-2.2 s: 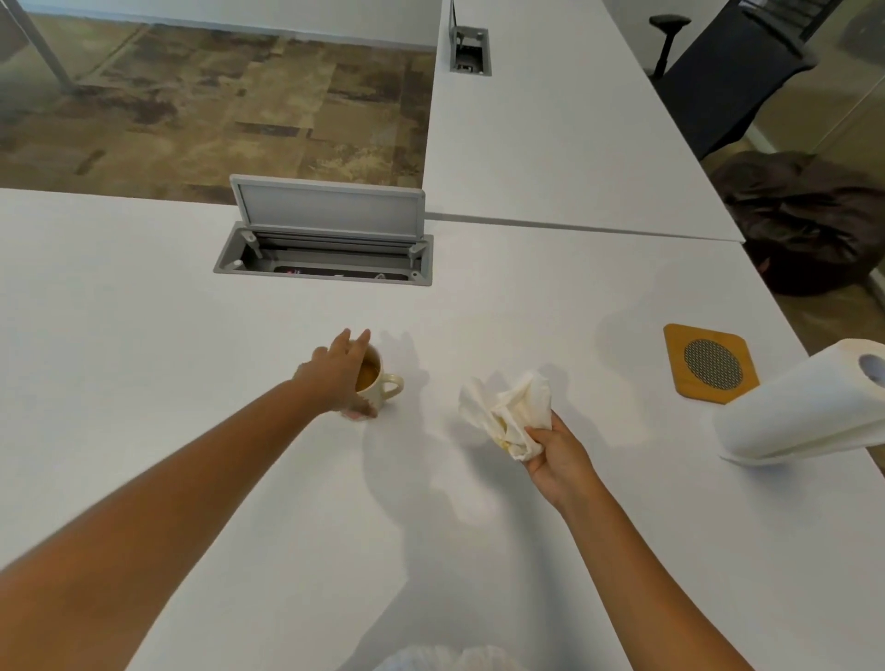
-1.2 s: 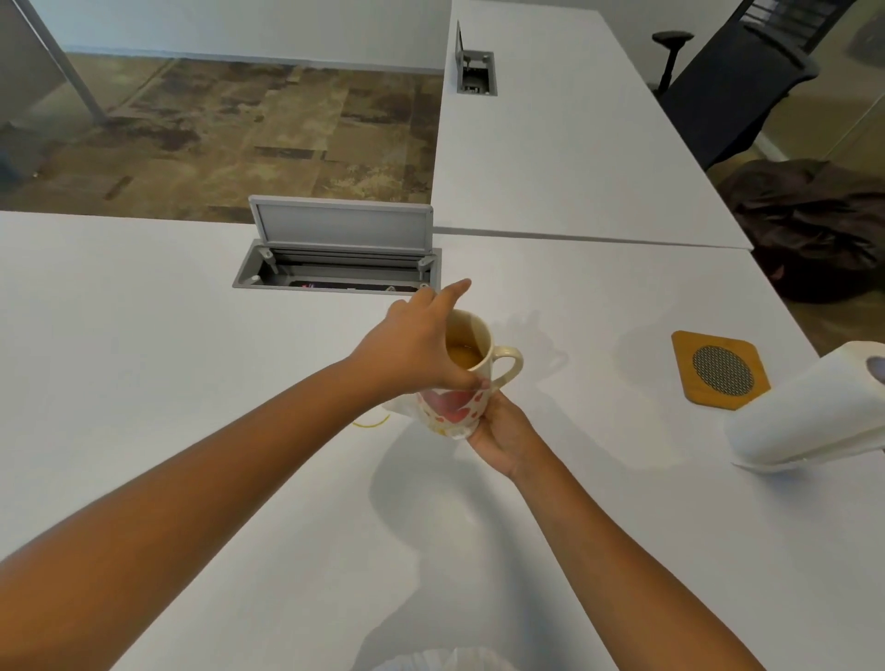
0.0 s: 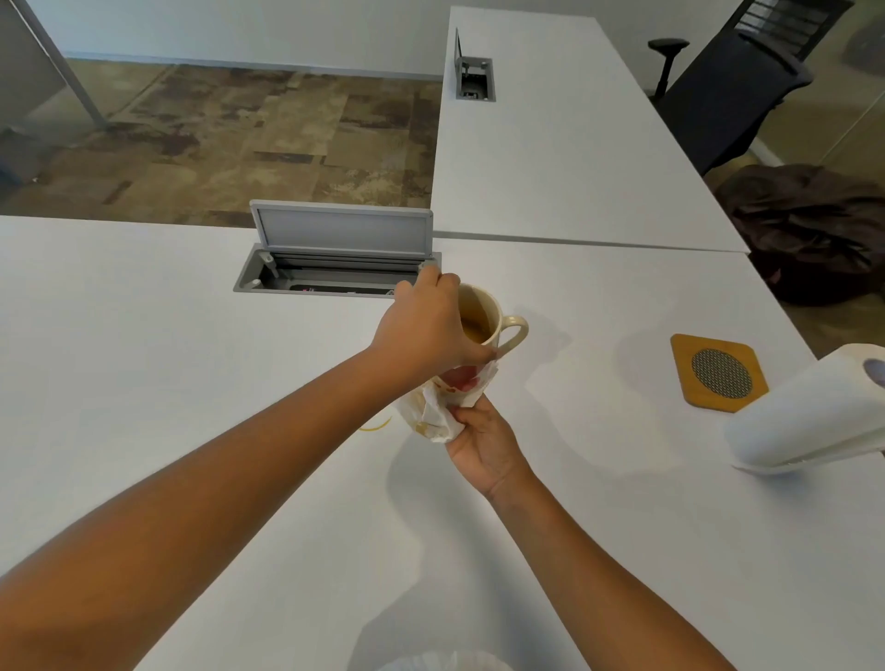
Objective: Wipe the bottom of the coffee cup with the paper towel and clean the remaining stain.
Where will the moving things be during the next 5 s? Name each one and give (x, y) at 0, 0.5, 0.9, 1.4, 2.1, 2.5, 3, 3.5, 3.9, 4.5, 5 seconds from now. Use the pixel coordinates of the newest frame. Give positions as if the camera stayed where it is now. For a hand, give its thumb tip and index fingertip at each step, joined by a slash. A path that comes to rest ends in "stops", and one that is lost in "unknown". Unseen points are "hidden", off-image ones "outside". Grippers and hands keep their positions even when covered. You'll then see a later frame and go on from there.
cream mug with red pattern: (470, 340) (478, 356) (471, 345) (482, 357) (453, 344) (466, 350) (427, 352) (311, 353) (296, 355) (327, 367) (349, 365)
crumpled paper towel: (437, 408) (455, 413) (472, 410) (446, 417) (447, 408) (430, 411) (440, 413) (457, 381) (335, 427) (408, 434) (452, 375)
left hand: (502, 350)/(458, 281) (505, 377)/(477, 297) (498, 362)/(459, 291) (511, 377)/(478, 298) (482, 358)/(442, 291) (489, 370)/(457, 291) (445, 379)/(419, 300) (333, 365)/(283, 304) (317, 370)/(267, 311) (346, 382)/(304, 324) (362, 384)/(332, 327)
right hand: (446, 391)/(436, 361) (478, 374)/(464, 351) (481, 410)/(477, 371) (464, 382)/(453, 359) (459, 412)/(454, 369) (448, 381)/(435, 362) (455, 413)/(438, 379) (443, 410)/(427, 384) (336, 441)/(309, 419) (398, 469)/(376, 434) (462, 406)/(427, 380)

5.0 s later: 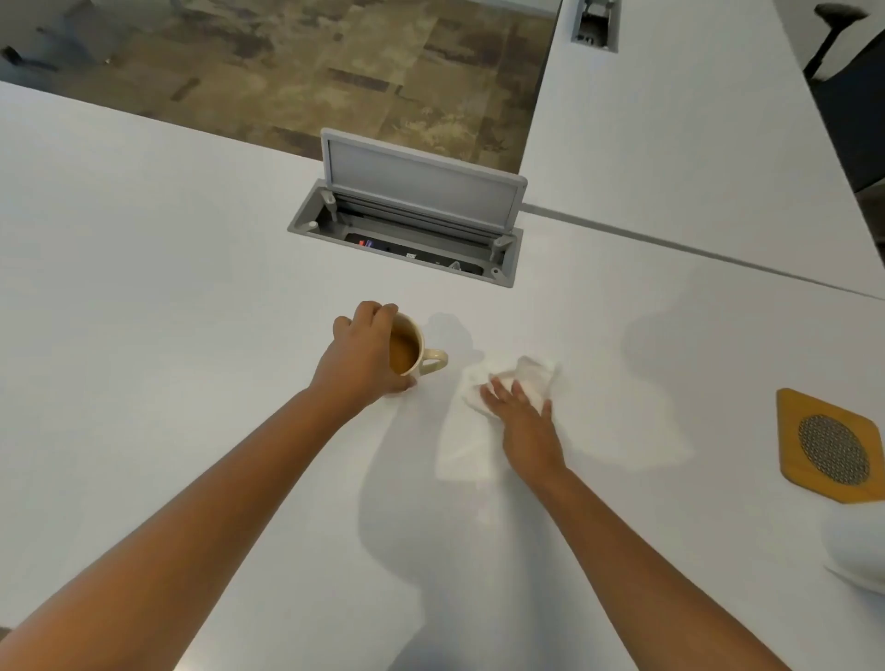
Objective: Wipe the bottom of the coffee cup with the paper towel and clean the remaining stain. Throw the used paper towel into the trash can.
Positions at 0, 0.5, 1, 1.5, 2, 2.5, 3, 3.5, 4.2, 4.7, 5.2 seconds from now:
cream mug with red pattern: (404, 353) (398, 363) (399, 364) (388, 361) stops
crumpled paper towel: (513, 383) (471, 430) (569, 426) (542, 464) (617, 487) (596, 467) (605, 484) (613, 467) (882, 664) outside hidden
left hand: (416, 380)/(393, 306) (412, 388)/(392, 316) (410, 389)/(397, 313) (391, 391)/(410, 370) (416, 430)/(455, 434) (556, 509)/(572, 493) (603, 471)/(604, 459) (611, 460)/(612, 448) (804, 618)/(834, 585) (757, 593)/(766, 583) (741, 580)/(762, 582)
right hand: (518, 421)/(484, 381) (452, 472)/(428, 430) (572, 465)/(541, 420) (520, 505)/(508, 457) (611, 528)/(580, 480) (616, 502)/(615, 444) (621, 480)/(609, 455) (648, 477)/(651, 441) outside outside outside

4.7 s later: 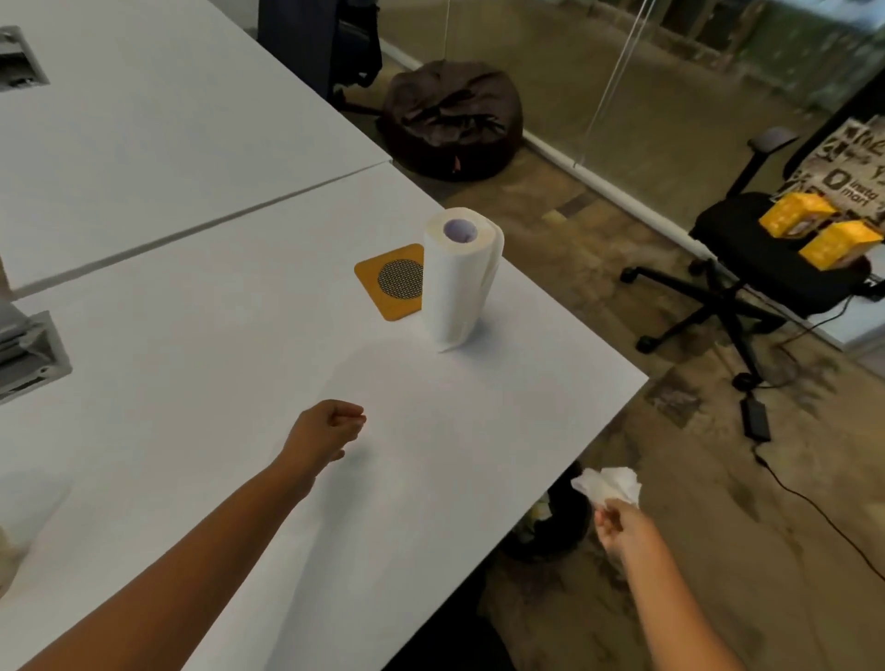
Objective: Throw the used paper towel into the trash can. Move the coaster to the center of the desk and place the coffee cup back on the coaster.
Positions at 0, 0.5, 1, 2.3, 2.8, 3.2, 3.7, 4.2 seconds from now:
square wooden coaster with mesh center: (398, 279) (398, 279) (398, 279) (320, 343) (314, 353) (236, 377) (162, 453) (158, 460)
left hand: (357, 424)/(363, 411) (356, 422)/(364, 412) (355, 376)/(367, 380) (285, 346)/(290, 360) (272, 352)/(281, 358) (169, 383)/(192, 393) (62, 477)/(113, 484) (46, 489)/(67, 497)
right hand: (606, 507)/(607, 506) (617, 470)/(615, 471) (433, 364)/(431, 341) (289, 358)/(285, 354) (361, 325)/(359, 330) (286, 346)/(286, 352) (228, 411)/(222, 412) (228, 424)/(221, 421)

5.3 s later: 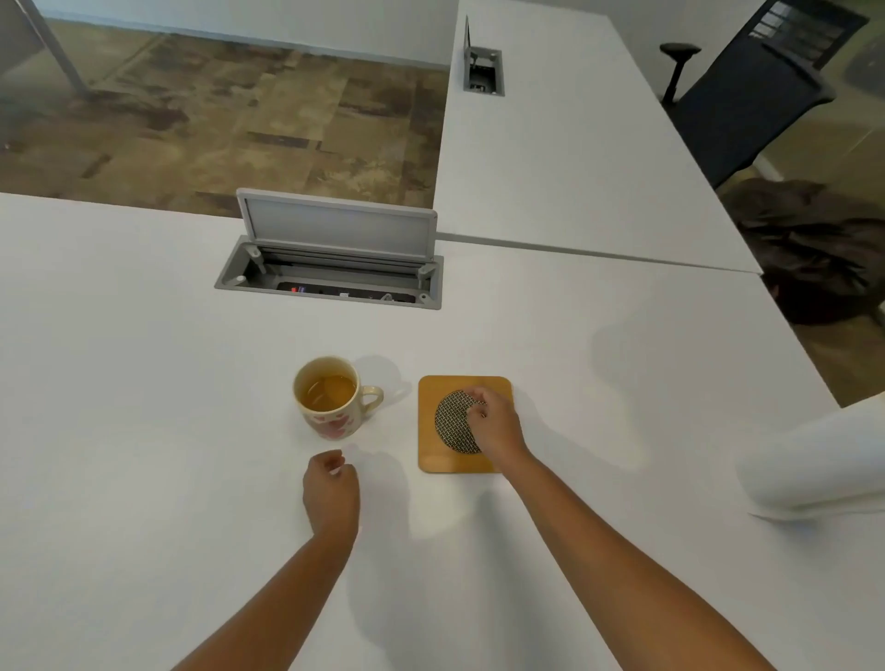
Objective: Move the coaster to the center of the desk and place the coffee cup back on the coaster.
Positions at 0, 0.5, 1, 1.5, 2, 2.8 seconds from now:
cream mug with red pattern: (332, 397) (331, 396) (335, 396) (405, 384) (470, 398) (477, 402)
left hand: (343, 466)/(337, 453) (342, 419)/(302, 369) (352, 418)/(315, 371) (421, 409)/(385, 360) (489, 421)/(456, 370) (497, 426)/(462, 376)
right hand: (476, 406)/(464, 389) (365, 408)/(370, 382) (362, 398)/(369, 401) (438, 379)/(439, 390) (506, 394)/(505, 403) (514, 399)/(511, 396)

